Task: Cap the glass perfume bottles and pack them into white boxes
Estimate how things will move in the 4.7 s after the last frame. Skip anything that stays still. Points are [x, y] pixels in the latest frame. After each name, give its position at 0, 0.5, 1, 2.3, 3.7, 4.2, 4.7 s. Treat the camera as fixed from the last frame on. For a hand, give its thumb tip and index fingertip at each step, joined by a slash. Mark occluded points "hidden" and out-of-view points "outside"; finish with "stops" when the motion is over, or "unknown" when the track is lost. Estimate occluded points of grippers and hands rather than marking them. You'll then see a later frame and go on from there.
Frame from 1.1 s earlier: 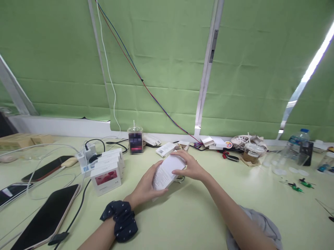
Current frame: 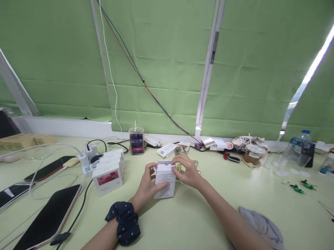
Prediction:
white perfume box with dark picture: [165, 181] [165, 178] [164, 177] [162, 174] hidden [143, 176] [133, 177]
left hand: [167, 182]/[157, 167] [165, 178]/[156, 172] [160, 172]/[157, 172] [160, 173]/[156, 166] unknown
right hand: [174, 168]/[171, 166] [170, 171]/[169, 168] [170, 177]/[170, 178] [192, 167]/[188, 162] [182, 185]/[175, 169] [181, 189]/[176, 172] [182, 191]/[176, 172]

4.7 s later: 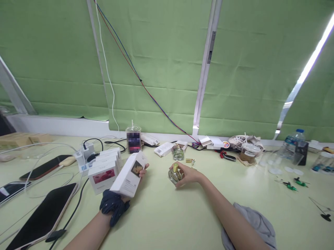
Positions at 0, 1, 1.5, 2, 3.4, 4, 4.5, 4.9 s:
white perfume box with dark picture: [129, 176] [126, 177] [126, 177] [144, 177] [155, 174] [162, 184] stops
round glass perfume bottle with gold cap: [176, 174] [173, 178] [175, 179] [174, 177] [177, 166] [163, 161] [161, 164] [163, 168]
left hand: [136, 163]/[140, 162] [134, 164]/[140, 163] [136, 166]/[141, 162] [140, 158]/[146, 160] [155, 169]/[150, 160] [161, 176]/[158, 164] [161, 178]/[159, 165] [162, 178]/[159, 168]
right hand: [177, 189]/[172, 171] [174, 180]/[177, 171] [170, 183]/[171, 176] [176, 181]/[173, 167] [177, 169]/[175, 155] [166, 163]/[175, 148] [163, 168]/[168, 151] [166, 173]/[168, 155]

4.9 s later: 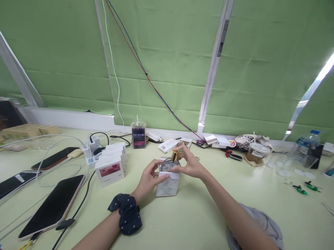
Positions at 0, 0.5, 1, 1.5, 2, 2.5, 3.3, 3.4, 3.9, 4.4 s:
white perfume box with dark picture: [168, 183] [166, 176] [166, 175] [166, 174] [167, 173] stops
left hand: [168, 175]/[164, 164] [165, 171]/[163, 162] [164, 169]/[163, 160] [165, 168]/[163, 161] [165, 168]/[163, 160] [164, 170]/[162, 161] [160, 166]/[163, 166] stops
right hand: [172, 170]/[174, 152] [168, 168]/[168, 153] [169, 166]/[167, 151] [171, 166]/[166, 152] [168, 170]/[162, 161] [170, 174]/[165, 163] [173, 162]/[170, 164] [173, 162]/[170, 164] [171, 163]/[171, 157] [175, 156]/[176, 152]

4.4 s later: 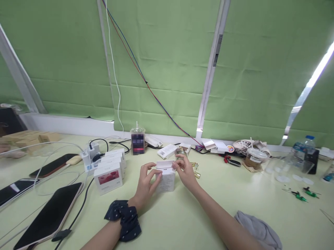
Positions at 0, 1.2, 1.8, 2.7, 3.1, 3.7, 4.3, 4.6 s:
white perfume box with dark picture: [166, 177] [166, 178] [166, 179] [154, 169] [148, 161] [128, 156] [129, 156] [132, 155]
left hand: [159, 174]/[162, 173] [159, 174]/[161, 171] [159, 173]/[160, 172] [153, 174]/[163, 162] [151, 168]/[157, 157] [140, 156]/[143, 147] [145, 157]/[148, 147] [168, 159]/[166, 149]
right hand: [173, 162]/[175, 158] [171, 170]/[172, 170] [173, 169]/[174, 172] [162, 194]/[157, 193] [163, 193]/[158, 194] [163, 193]/[159, 193] [163, 192]/[159, 192] [163, 189]/[160, 189]

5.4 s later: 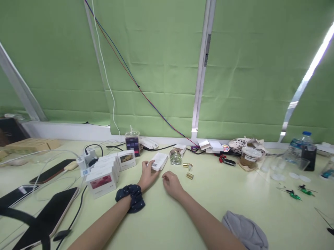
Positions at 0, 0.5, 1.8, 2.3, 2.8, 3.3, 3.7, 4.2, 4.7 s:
white perfume box with dark picture: [159, 161] [159, 174] [144, 166] [143, 166] [146, 164] stops
uncapped round glass perfume bottle: [176, 158] [176, 158] [176, 158] [176, 158] [176, 158] [174, 158] [174, 159] [160, 175] [159, 177]
left hand: [157, 170]/[155, 161] [157, 184]/[160, 178] [141, 169]/[136, 164] [142, 170]/[140, 166] [146, 175]/[147, 166] [146, 178]/[146, 167] [147, 178]/[149, 168] [156, 180]/[156, 167] [156, 180]/[158, 172]
right hand: [166, 181]/[161, 180] [166, 183]/[161, 176] [173, 177]/[167, 170] [182, 168]/[177, 164] [188, 165]/[187, 159] [179, 164]/[178, 156] [178, 161]/[178, 158] [162, 178]/[164, 172] [183, 163]/[184, 161]

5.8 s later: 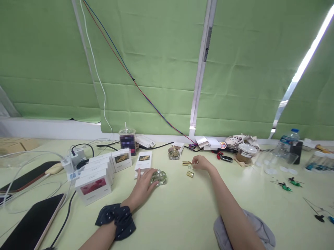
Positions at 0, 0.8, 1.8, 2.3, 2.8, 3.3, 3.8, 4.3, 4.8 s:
small spray pump with tube: [191, 165] [179, 159] [162, 172] [162, 173] [163, 173] [163, 173] [163, 176] stops
small clear plastic collar: hidden hidden [197, 166] [197, 166] [197, 166] [197, 166] [197, 166] [196, 166] [190, 162]
left hand: [156, 180]/[157, 172] [159, 186]/[159, 170] stops
right hand: [195, 167]/[192, 165] [178, 163]/[178, 162] [163, 175]/[165, 168] [163, 175]/[164, 169] [164, 175]/[164, 170] [164, 176]/[164, 170] [167, 171]/[168, 164] [197, 168]/[196, 165] [191, 165]/[188, 163]

